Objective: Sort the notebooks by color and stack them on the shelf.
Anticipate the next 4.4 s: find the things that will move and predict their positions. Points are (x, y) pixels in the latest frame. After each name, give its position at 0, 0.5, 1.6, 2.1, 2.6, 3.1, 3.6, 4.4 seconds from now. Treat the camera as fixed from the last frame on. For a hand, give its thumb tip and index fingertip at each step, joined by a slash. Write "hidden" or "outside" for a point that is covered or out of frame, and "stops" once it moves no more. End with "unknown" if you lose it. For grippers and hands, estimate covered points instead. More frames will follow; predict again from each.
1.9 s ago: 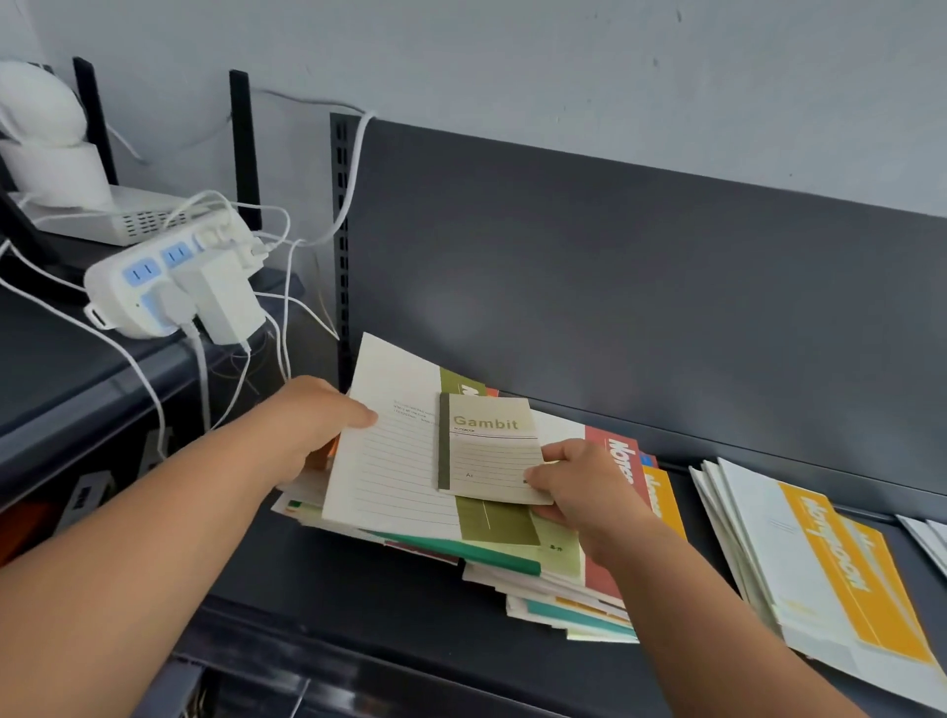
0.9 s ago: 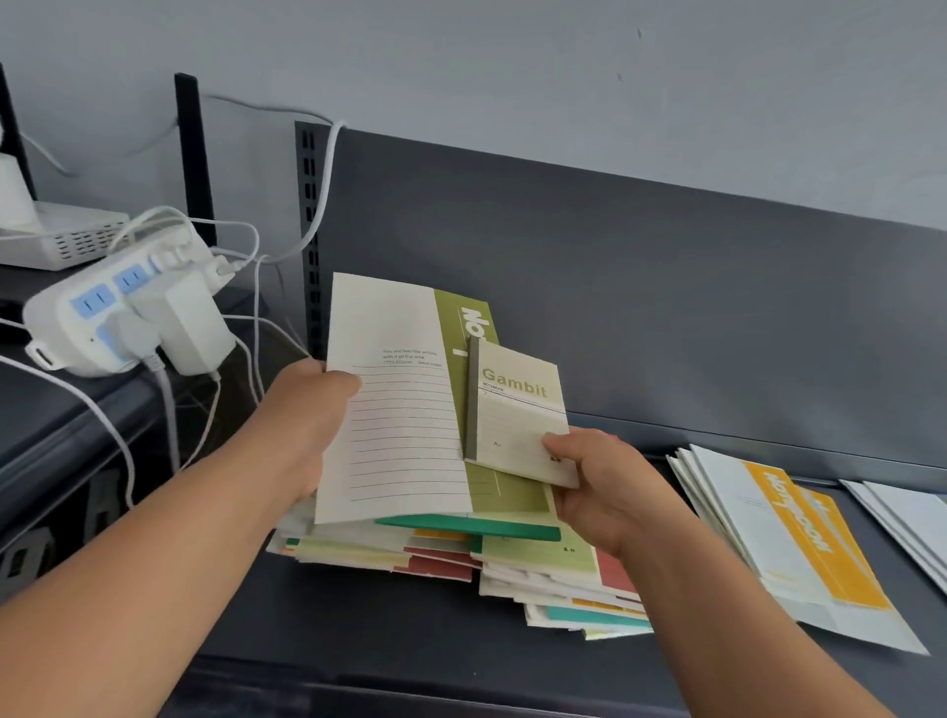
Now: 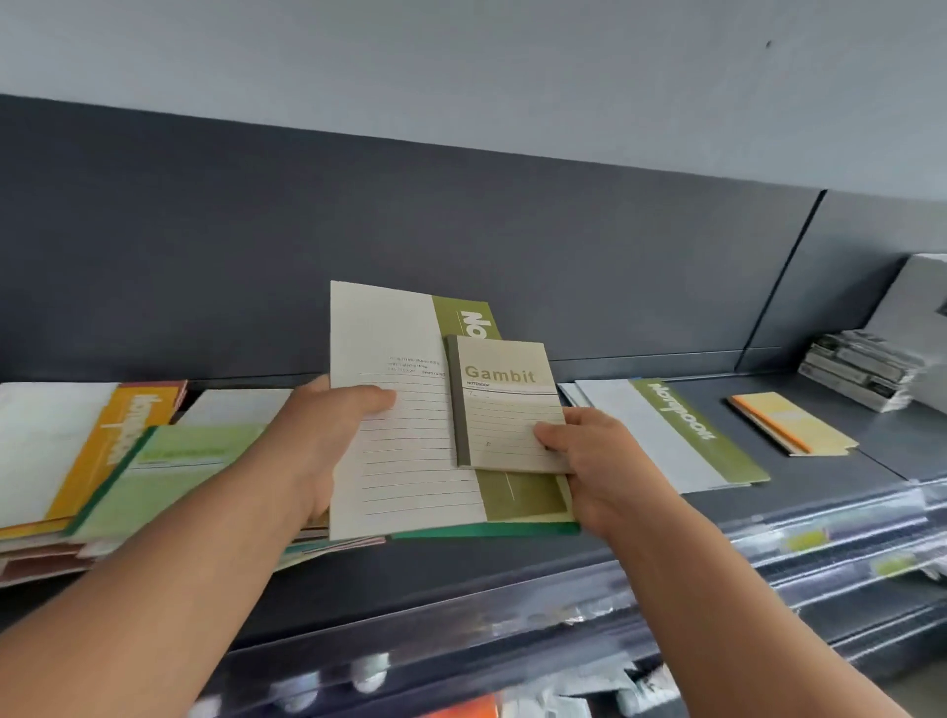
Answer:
white notebook with olive stripe: (429, 412) (664, 430) (766, 381) (791, 382) (754, 383) (773, 387) (820, 387) (788, 399)
small beige Gambit notebook: (506, 406) (766, 429) (822, 412) (902, 414) (902, 414) (902, 414) hidden hidden
small green Gambit notebook: (488, 527) (693, 531) (762, 429) (778, 427) (777, 392) (784, 408) (795, 404) (795, 404)
left hand: (394, 395)/(396, 380) (632, 415)/(625, 400) (729, 377)/(718, 371) (753, 370)/(727, 371) (715, 379)/(705, 380) (733, 376)/(719, 376) (778, 376)/(772, 379) (740, 391)/(735, 384)
right hand: (532, 433)/(525, 419) (766, 451)/(756, 441) (836, 424)/(832, 416) (810, 383)/(800, 393) (848, 380)/(838, 380) (839, 416)/(837, 406) (852, 372)/(834, 382) (800, 391)/(782, 393)

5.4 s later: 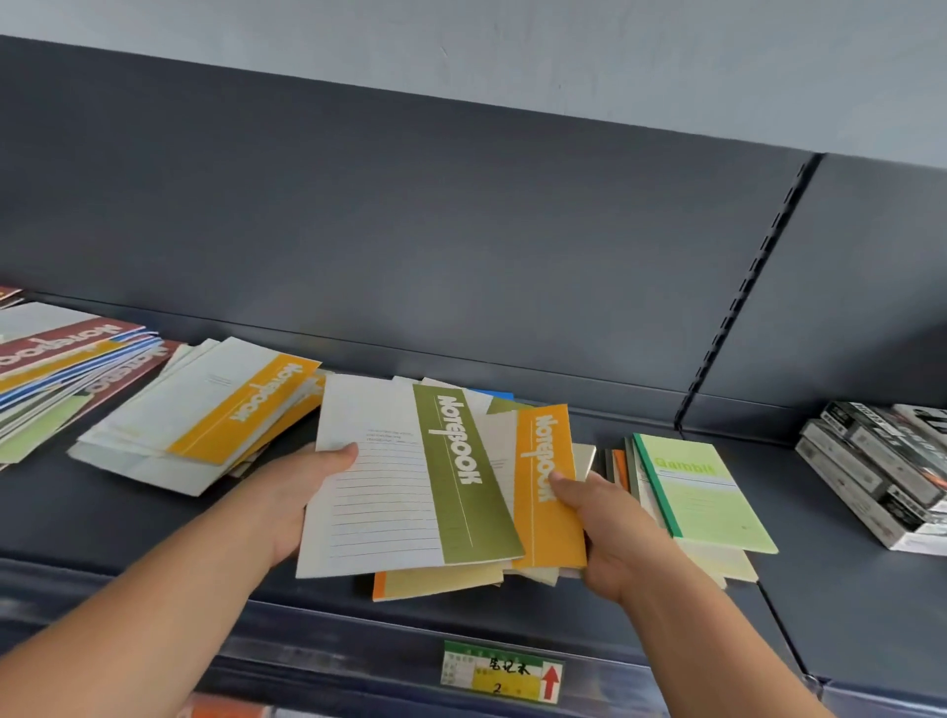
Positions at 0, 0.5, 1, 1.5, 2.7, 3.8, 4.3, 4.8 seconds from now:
white notebook with olive stripe: (407, 477) (375, 461) (390, 491) (432, 454) (444, 459) stops
white notebook with orange stripe: (525, 486) (519, 491) (505, 482) (550, 448) (627, 408) (772, 461) (707, 467) (525, 372)
small yellow Gambit notebook with orange spine: (436, 577) (440, 571) (451, 593) hidden (583, 490) (639, 457) (638, 503) (638, 503)
small beige Gambit notebook: (580, 466) (558, 465) (526, 461) (564, 443) (719, 440) (806, 551) (794, 579) (736, 502)
left hand: (364, 455)/(373, 449) (305, 459)/(332, 433) (324, 493)/(347, 466) (365, 453)/(393, 422) (570, 427)/(585, 460) (619, 447)/(627, 436) (712, 441)/(721, 453) (504, 382)/(533, 375)
right hand: (546, 474)/(541, 476) (519, 487)/(523, 472) (475, 485)/(482, 471) (502, 475)/(499, 456) (640, 449)/(635, 438) (840, 487)/(816, 486) (807, 471)/(775, 472) (745, 467)/(740, 453)

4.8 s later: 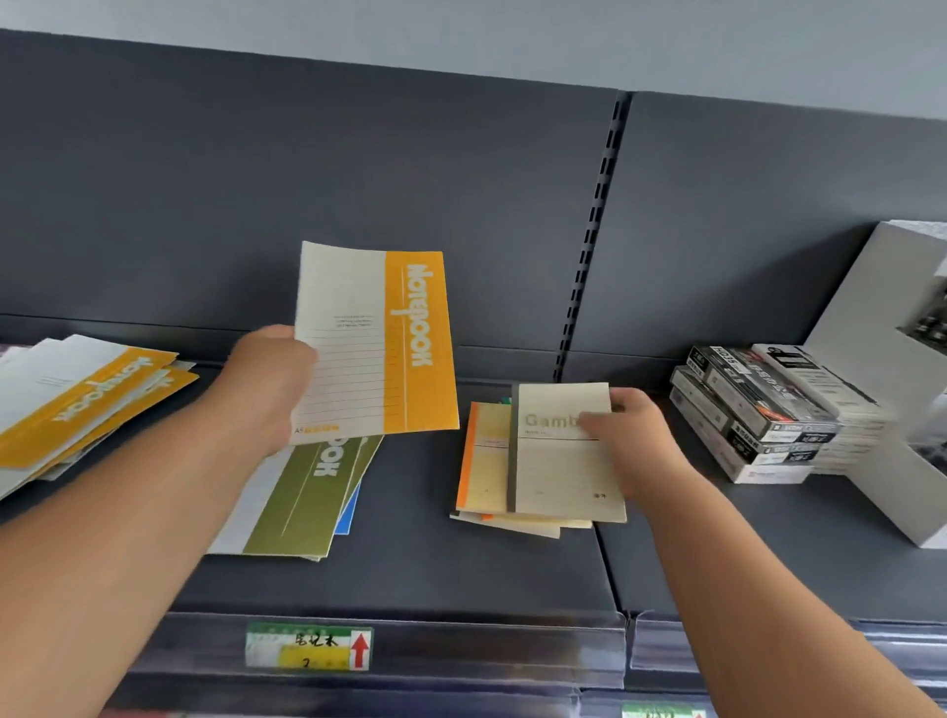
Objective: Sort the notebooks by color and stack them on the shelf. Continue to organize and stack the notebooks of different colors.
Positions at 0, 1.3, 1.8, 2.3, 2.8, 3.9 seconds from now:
white notebook with orange stripe: (374, 343) (304, 459) stops
small beige Gambit notebook: (567, 452) (417, 451) stops
small green Gambit notebook: outside outside outside outside outside (145, 402)
left hand: (315, 352)/(334, 342) outside outside outside outside outside
right hand: (584, 416)/(582, 403) outside outside outside outside (156, 424)/(192, 402)

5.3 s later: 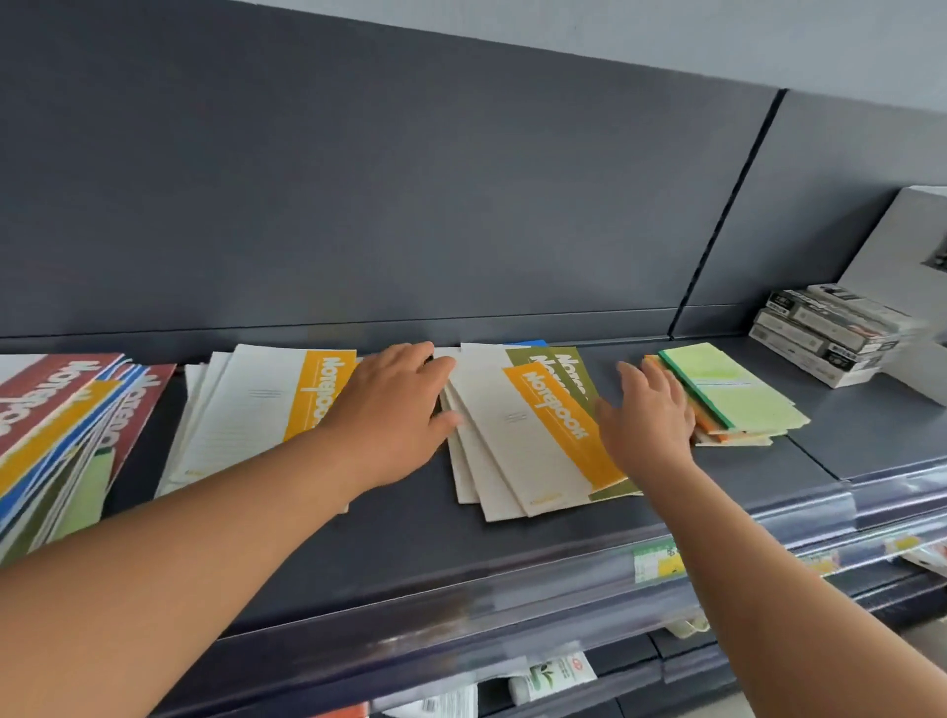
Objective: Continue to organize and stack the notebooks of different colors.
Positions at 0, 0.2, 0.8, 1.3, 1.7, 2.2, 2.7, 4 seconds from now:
bunch of notebooks with red-striped top cover: (30, 400) (30, 400) (30, 400) (21, 463) (20, 463) (30, 445) (38, 443) (465, 418)
white notebook with orange stripe: (52, 432) (52, 432) (52, 432) outside outside outside outside hidden
left hand: (464, 401)/(455, 344) (349, 402)/(339, 344) outside outside outside outside outside (266, 493)/(271, 476)
right hand: (597, 392)/(623, 362) (452, 397)/(475, 360) outside/(14, 434) outside/(13, 433) outside/(3, 428) outside outside (514, 519)/(503, 482)

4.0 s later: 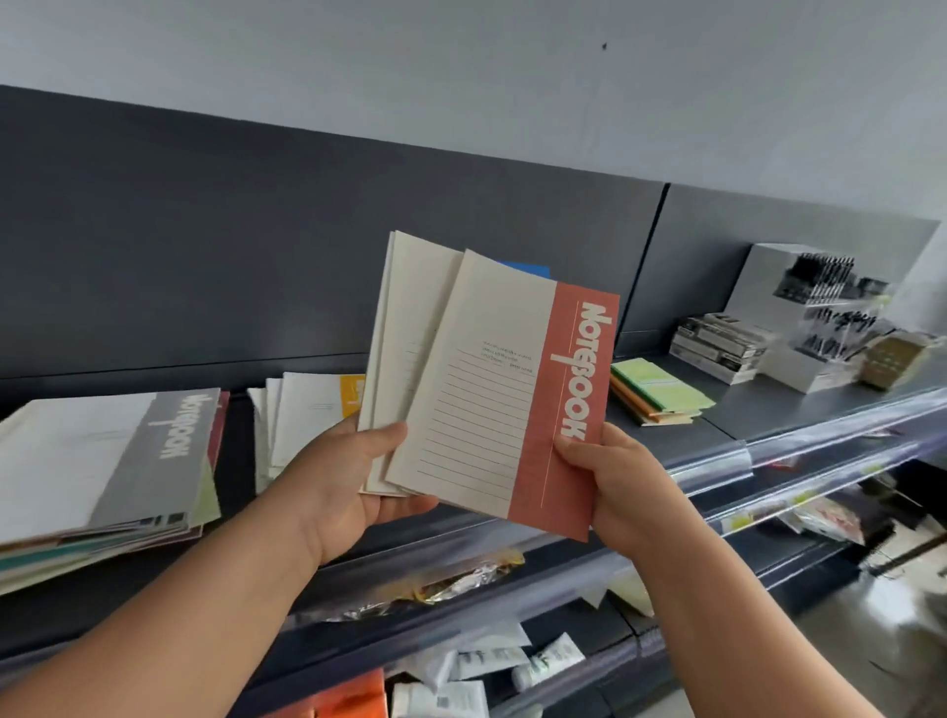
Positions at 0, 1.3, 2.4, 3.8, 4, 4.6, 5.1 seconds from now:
bunch of notebooks with red-striped top cover: (503, 397) (531, 363) (420, 377) (444, 399) (503, 391) (552, 405) (525, 421)
white notebook with orange stripe: hidden hidden (491, 400) (373, 420) stops
left hand: (416, 426)/(416, 416) (504, 388)/(499, 364) (419, 415)/(408, 399) (399, 393)/(417, 395) (471, 392)/(474, 379) (520, 388)/(502, 400) (580, 462)/(519, 431)
right hand: (554, 441)/(545, 420) (573, 376)/(566, 365) (516, 367)/(503, 369) (496, 393)/(487, 390) (550, 389)/(541, 378) (597, 390)/(587, 384) (566, 420)/(561, 392)

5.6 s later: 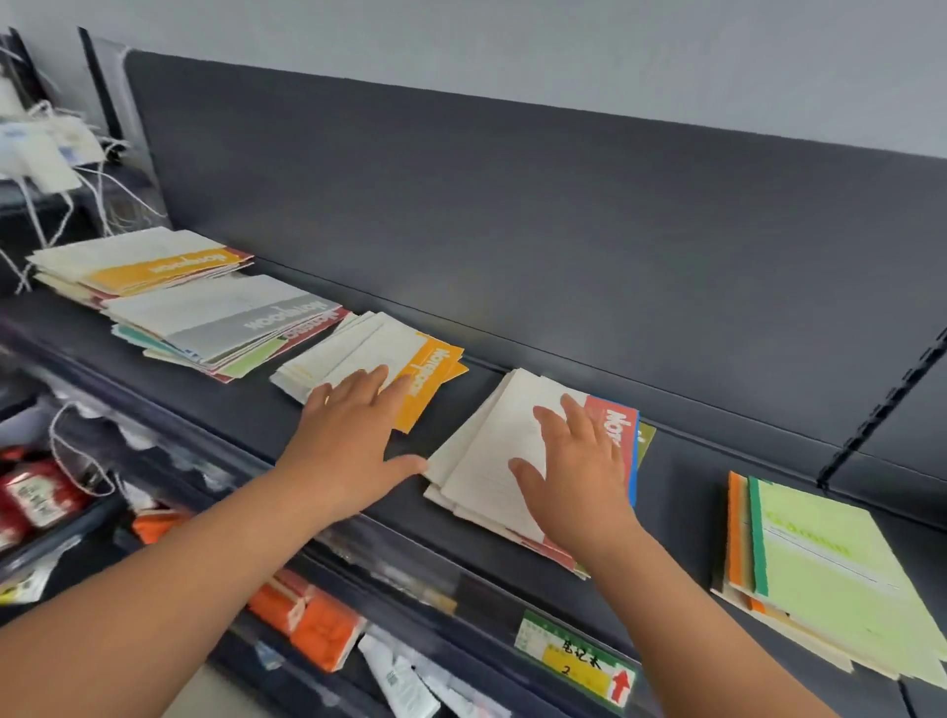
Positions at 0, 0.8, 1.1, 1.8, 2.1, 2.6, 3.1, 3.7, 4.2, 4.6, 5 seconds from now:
bunch of notebooks with gray-striped top cover: (229, 315) (229, 315) (229, 315) (215, 314) (212, 309) (193, 297) (220, 244) (496, 356) (550, 444) (520, 436) (520, 436)
left hand: (433, 446)/(410, 358) (30, 383)/(2, 311) (39, 338)/(24, 278) (151, 300)/(146, 282) (152, 309)/(163, 289) (125, 297)/(151, 301) (166, 258)/(188, 258) (415, 361)/(434, 356) (451, 418)/(446, 437) (455, 408)/(450, 350) (325, 344)/(323, 295)
right hand: (515, 447)/(539, 398) (149, 382)/(203, 343) (148, 339)/(201, 314) (207, 323)/(239, 312) (203, 320)/(250, 307) (206, 320)/(208, 306) (237, 295)/(244, 270) (552, 439)/(563, 432) (623, 501)/(637, 495) (522, 437)/(564, 402) (390, 375)/(423, 342)

